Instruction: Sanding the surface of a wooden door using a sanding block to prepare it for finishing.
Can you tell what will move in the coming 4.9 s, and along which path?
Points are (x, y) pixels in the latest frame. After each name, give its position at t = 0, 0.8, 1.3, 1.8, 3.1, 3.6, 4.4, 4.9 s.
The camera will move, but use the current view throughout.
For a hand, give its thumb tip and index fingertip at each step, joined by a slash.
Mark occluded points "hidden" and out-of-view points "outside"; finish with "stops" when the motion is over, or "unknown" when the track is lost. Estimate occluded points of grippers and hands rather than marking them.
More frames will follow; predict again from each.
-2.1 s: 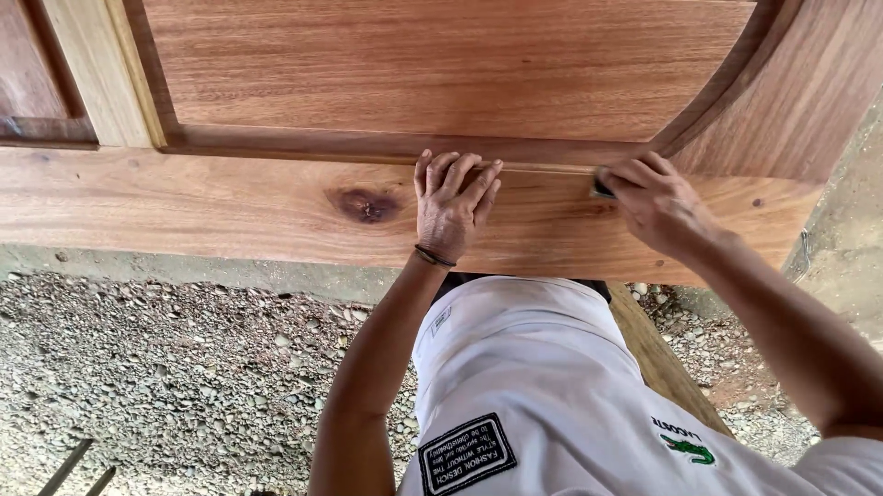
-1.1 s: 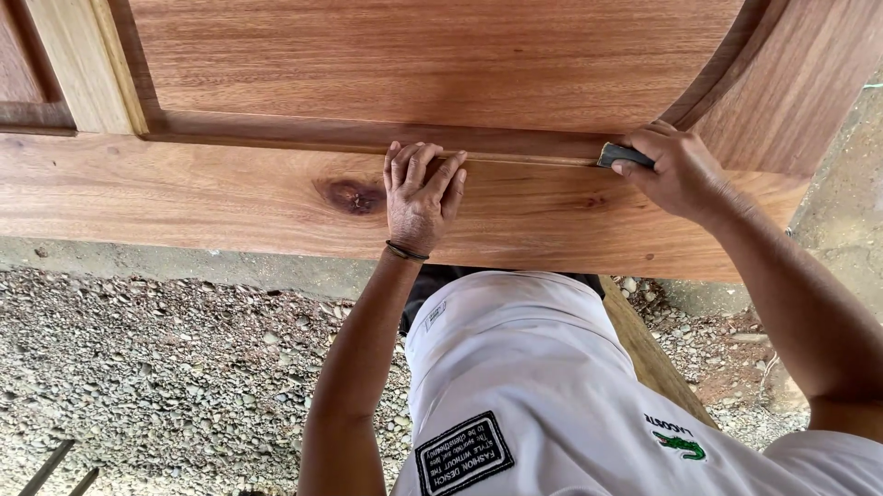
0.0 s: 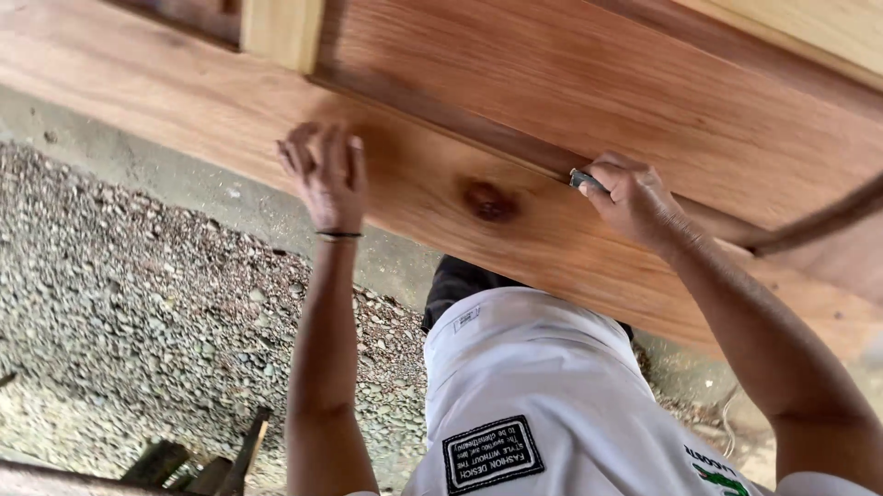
dark sanding block: (586, 180) (351, 89) (486, 151) (733, 260) (648, 202) (615, 189) (373, 89) (497, 148)
left hand: (358, 138)/(350, 122) (251, 121)/(229, 106) (283, 123)/(263, 101) (507, 167)/(510, 153) (505, 165)/(477, 142) (488, 169)/(446, 142) (320, 149)/(286, 136) (334, 145)/(302, 131)
right hand: (582, 186)/(583, 181) (344, 88)/(360, 91) (494, 159)/(499, 160) (735, 260)/(735, 259) (654, 198)/(662, 200) (625, 181)/(629, 189) (384, 82)/(376, 80) (521, 138)/(507, 136)

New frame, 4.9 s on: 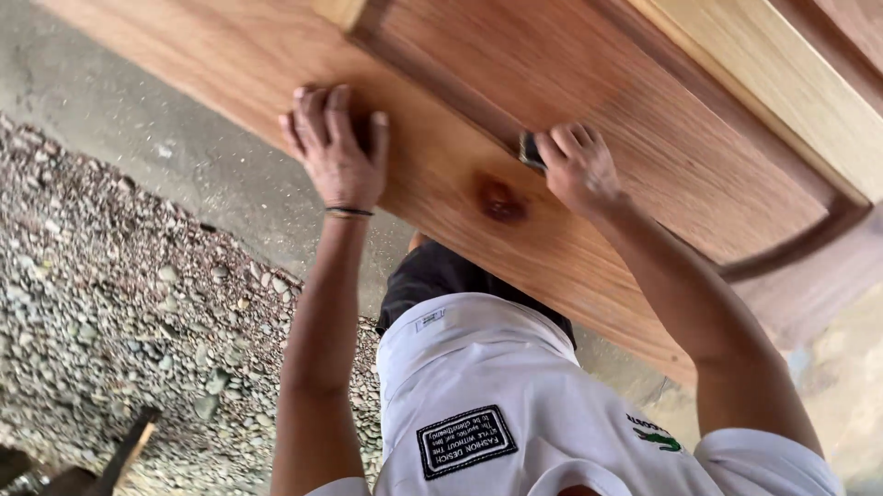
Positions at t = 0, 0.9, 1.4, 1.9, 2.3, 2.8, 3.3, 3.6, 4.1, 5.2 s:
dark sanding block: (531, 150) (647, 228) (838, 313) (826, 193) (733, 107) outside (684, 71) (830, 193) (607, 9) outside
left hand: (376, 112)/(343, 88) (607, 178)/(619, 125) (743, 270)/(784, 225) (750, 149)/(741, 118) outside outside outside outside outside outside
right hand: (556, 145)/(544, 140) (654, 235)/(656, 223) (844, 304)/(848, 303) (816, 189)/(824, 185) (721, 106)/(724, 95) outside (679, 70)/(681, 63) (820, 194)/(823, 186) (604, 21)/(603, 2) outside

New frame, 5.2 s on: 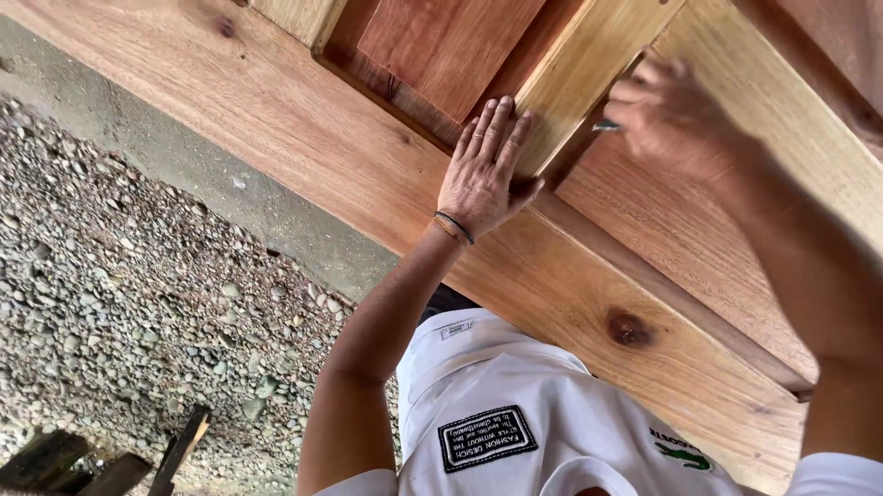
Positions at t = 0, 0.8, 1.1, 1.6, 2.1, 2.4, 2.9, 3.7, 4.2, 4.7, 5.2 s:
dark sanding block: (608, 124) (698, 299) (573, 221) (653, 261) (674, 275) (570, 172) (667, 214) (612, 143) (653, 162) (731, 217) (742, 208)
left hand: (545, 187)/(529, 113) (468, 153)/(429, 120) (464, 152)/(430, 125) (462, 151)/(430, 124) (468, 150)/(434, 119) (470, 150)/(437, 119) (481, 147)/(448, 115) (484, 150)/(452, 120) stops
right hand: (614, 141)/(599, 131) (697, 316)/(693, 292) (597, 242)/(577, 225) (659, 276)/(648, 256) (672, 289)/(667, 266) (593, 199)/(577, 176) (660, 230)/(663, 214) (615, 172)/(614, 150) (646, 183)/(649, 169) (717, 230)/(722, 214) (726, 223)/(733, 204)

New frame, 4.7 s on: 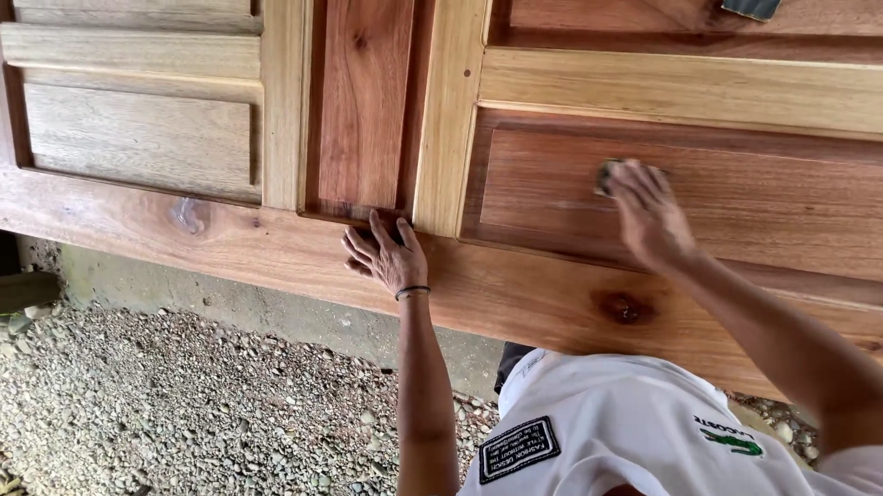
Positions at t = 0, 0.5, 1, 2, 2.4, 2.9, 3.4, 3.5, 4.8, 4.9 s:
dark sanding block: (611, 179) (622, 167) (585, 159) (771, 176) outside (793, 185) (803, 192) (873, 193) (828, 216) (873, 219)
left hand: (401, 222)/(372, 213) (401, 224)/(374, 215) (406, 224)/(379, 216) (492, 187)/(480, 158) (581, 154)/(544, 118) (770, 210)/(770, 156) (769, 235)/(787, 186) (778, 238)/(777, 179) (559, 168)/(518, 140) (560, 169)/(518, 141)
right hand: (611, 194)/(600, 181) (622, 185)/(610, 169) (589, 174)/(583, 161) (764, 215)/(785, 173) outside (793, 228)/(808, 183) (805, 230)/(819, 191) (861, 231)/(879, 192) (810, 250)/(838, 222) (850, 249)/(867, 221)

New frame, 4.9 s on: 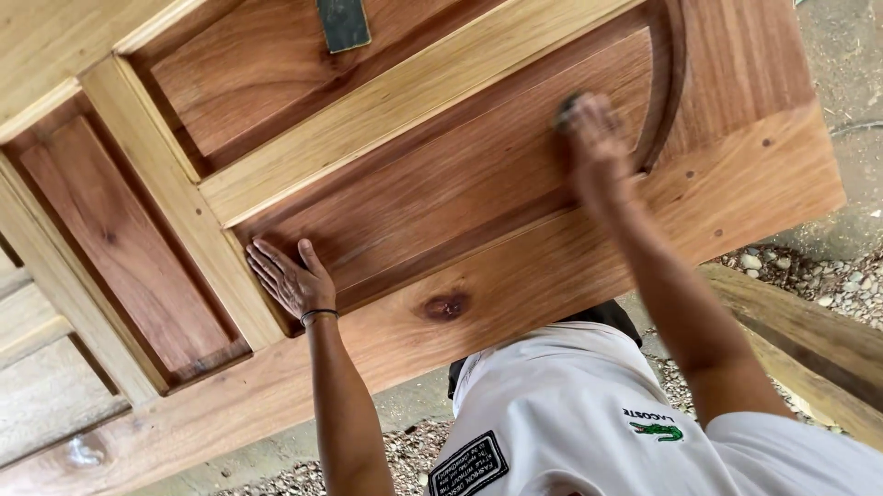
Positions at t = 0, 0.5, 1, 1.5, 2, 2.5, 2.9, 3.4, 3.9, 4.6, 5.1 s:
dark sanding block: (571, 112) (584, 94) (378, 250) (430, 226) (436, 214) (592, 155) (335, 297) (572, 166) (298, 313) (345, 290) (528, 206)
left hand: (302, 240)/(256, 241) (304, 239)/(256, 241) (298, 243)/(253, 243) (299, 247)/(256, 240) (298, 246)/(257, 240) (301, 248)/(259, 243) (294, 258)/(259, 245) (329, 267)/(273, 247) (263, 307)/(250, 287) (279, 292)/(257, 274) (447, 239)/(399, 193)
right hand: (576, 143)/(568, 117) (600, 128)/(589, 93) (394, 264)/(380, 251) (470, 231)/(455, 210) (456, 248)/(461, 208) (594, 199)/(585, 171) (356, 304)/(339, 288) (579, 192)/(565, 168) (320, 319)/(296, 324) (356, 308)/(346, 304) (543, 219)/(529, 199)

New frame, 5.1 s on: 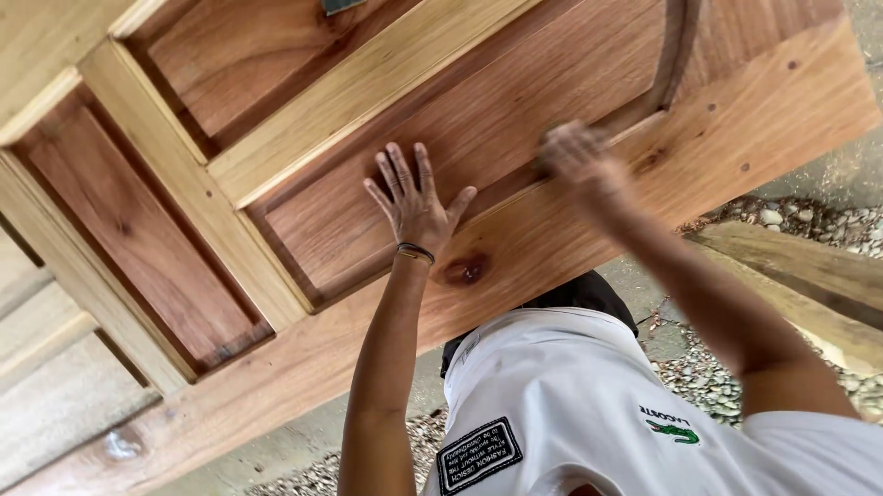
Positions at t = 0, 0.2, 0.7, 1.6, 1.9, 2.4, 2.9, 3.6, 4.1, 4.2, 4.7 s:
dark sanding block: (549, 150) (566, 133) (538, 136) (566, 68) (555, 69) (490, 93) (477, 92) outside (572, 24) (594, 0) (315, 207)
left hand: (469, 191)/(417, 145) (477, 195)/(432, 139) (455, 187)/(414, 141) (451, 184)/(410, 138) (452, 180)/(412, 135) (449, 179)/(410, 134) (449, 180)/(410, 135) (455, 145)/(405, 112) (351, 173)/(334, 171) (306, 202)/(292, 200) (329, 254)/(284, 242)
right hand: (566, 163)/(550, 143) (597, 148)/(583, 118) (554, 167)/(543, 133) (574, 107)/(575, 62) (565, 112)/(556, 67) (507, 126)/(496, 85) (503, 121)/(486, 78) (624, 29)/outside (573, 58)/(562, 23) (597, 52)/outside (331, 212)/(316, 205)

